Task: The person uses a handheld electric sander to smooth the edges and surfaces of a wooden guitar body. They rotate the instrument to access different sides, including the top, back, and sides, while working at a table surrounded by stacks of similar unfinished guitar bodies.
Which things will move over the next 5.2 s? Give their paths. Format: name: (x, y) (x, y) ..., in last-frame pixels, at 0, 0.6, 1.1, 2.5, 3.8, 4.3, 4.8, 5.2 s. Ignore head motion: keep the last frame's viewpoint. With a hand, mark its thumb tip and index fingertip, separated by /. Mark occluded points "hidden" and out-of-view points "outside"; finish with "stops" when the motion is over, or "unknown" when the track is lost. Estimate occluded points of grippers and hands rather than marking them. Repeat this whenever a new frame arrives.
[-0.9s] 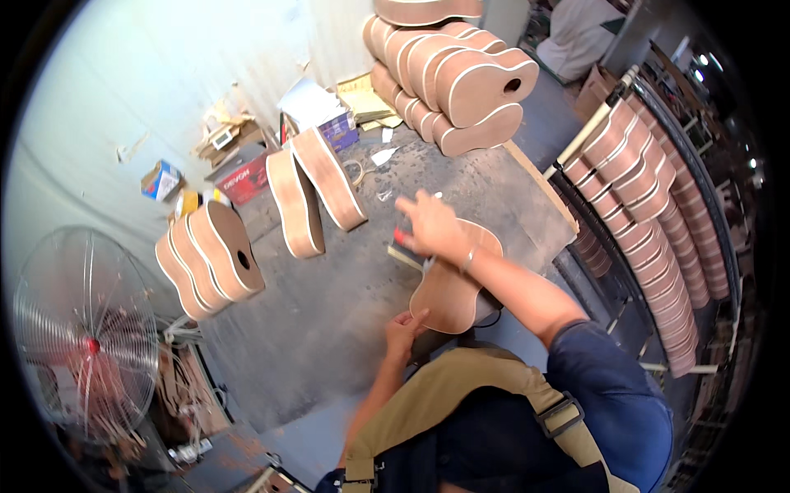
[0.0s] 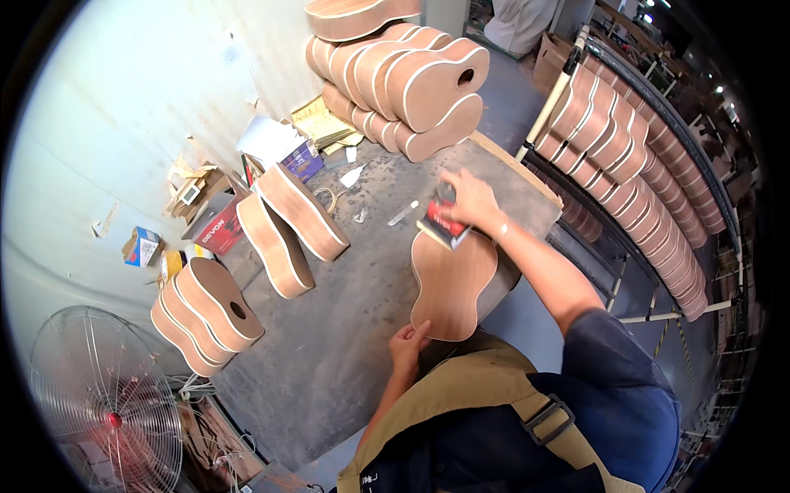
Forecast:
red and black electric sander: (444, 219) (467, 263) (479, 261) (386, 316) (415, 321) (428, 333) (474, 320) (460, 311)
wooden guitar body: (452, 279) (436, 286) (431, 286) (435, 273) (437, 274) (433, 272) (429, 270) (424, 265)
left hand: (426, 323)/(423, 322) (419, 326)/(417, 324) (414, 330)/(413, 326) (406, 323)/(416, 318) (410, 323)/(415, 317) (406, 325)/(412, 318) (407, 313)/(412, 321) (403, 312)/(410, 320)
right hand: (442, 213)/(438, 184) (466, 259)/(470, 234) (480, 263)/(481, 236) (386, 309)/(368, 283) (414, 326)/(405, 300) (427, 350)/(421, 324) (475, 328)/(477, 302) (457, 329)/(457, 299)

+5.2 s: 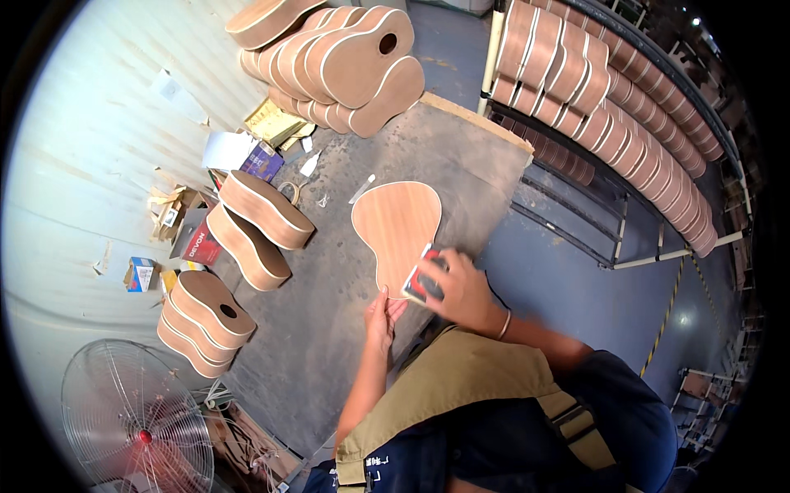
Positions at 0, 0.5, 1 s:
red and black electric sander: (427, 277) (426, 186) (409, 187)
right hand: (428, 296)/(419, 265) (423, 184)/(415, 159) (406, 182)/(392, 157)

